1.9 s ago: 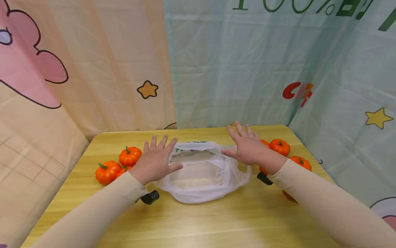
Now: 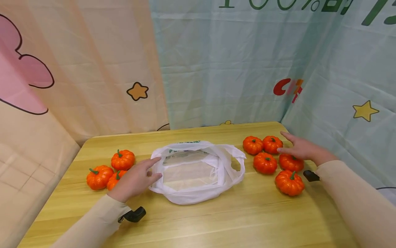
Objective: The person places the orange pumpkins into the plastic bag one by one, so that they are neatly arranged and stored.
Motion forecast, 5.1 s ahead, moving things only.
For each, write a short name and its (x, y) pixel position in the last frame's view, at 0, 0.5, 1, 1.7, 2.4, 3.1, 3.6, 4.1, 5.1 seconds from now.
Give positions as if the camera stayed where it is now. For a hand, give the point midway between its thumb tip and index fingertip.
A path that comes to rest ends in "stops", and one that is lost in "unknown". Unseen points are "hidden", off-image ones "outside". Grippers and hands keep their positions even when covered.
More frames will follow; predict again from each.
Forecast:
small orange pumpkin: (272, 145) (272, 145) (272, 145) (272, 144) (272, 143) (261, 130) (241, 129) (212, 136) (175, 155)
right hand: (279, 142) (277, 144) (276, 143) (274, 143) (275, 142) (263, 129) (243, 128) (214, 136) (175, 156)

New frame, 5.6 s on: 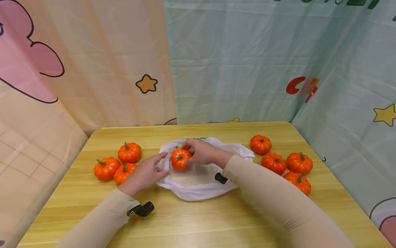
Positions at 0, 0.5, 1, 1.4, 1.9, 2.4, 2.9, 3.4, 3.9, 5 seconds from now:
right hand: (182, 158) (181, 157) (182, 156) (190, 150) (221, 136) (261, 134) (287, 143) (296, 152) (296, 158) (299, 159)

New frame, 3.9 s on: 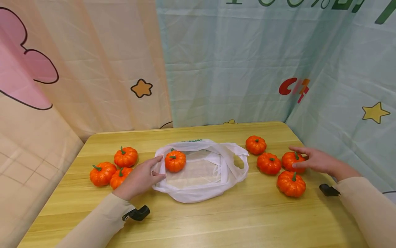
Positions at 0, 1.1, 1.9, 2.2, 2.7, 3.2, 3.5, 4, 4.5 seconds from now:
small orange pumpkin: (293, 162) (294, 160) (287, 146) (280, 142) (265, 136) (242, 133) (224, 137) (200, 150) (199, 149)
right hand: (291, 157) (293, 158) (284, 145) (277, 141) (262, 135) (241, 133) (222, 137) (197, 150) (197, 149)

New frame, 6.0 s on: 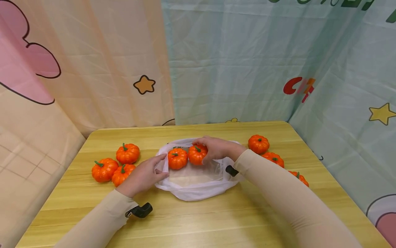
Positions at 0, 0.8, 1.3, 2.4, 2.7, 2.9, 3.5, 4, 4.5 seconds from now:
right hand: (196, 155) (195, 154) (196, 154) (219, 136) (241, 136) (250, 138) (275, 155) (287, 165) (294, 174)

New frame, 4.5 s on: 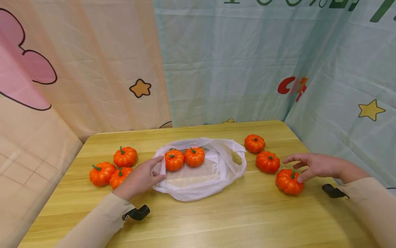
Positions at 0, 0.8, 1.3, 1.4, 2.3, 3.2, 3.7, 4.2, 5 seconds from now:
small orange pumpkin: (290, 182) (290, 182) (290, 182) (289, 183) (285, 169) (258, 140) (240, 137) (212, 140) (211, 153)
right hand: (290, 172) (291, 177) (290, 179) (290, 179) (287, 166) (262, 139) (244, 135) (216, 138) (211, 151)

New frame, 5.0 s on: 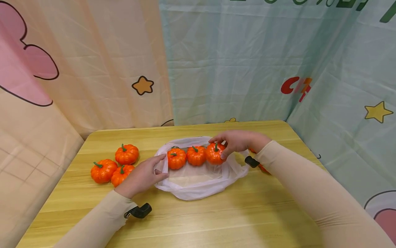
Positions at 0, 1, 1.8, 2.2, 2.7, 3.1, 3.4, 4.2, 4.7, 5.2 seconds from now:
right hand: (214, 150) (215, 148) (216, 151) (217, 153) (216, 153) (215, 152) (216, 151) (233, 137) (253, 139) (263, 146)

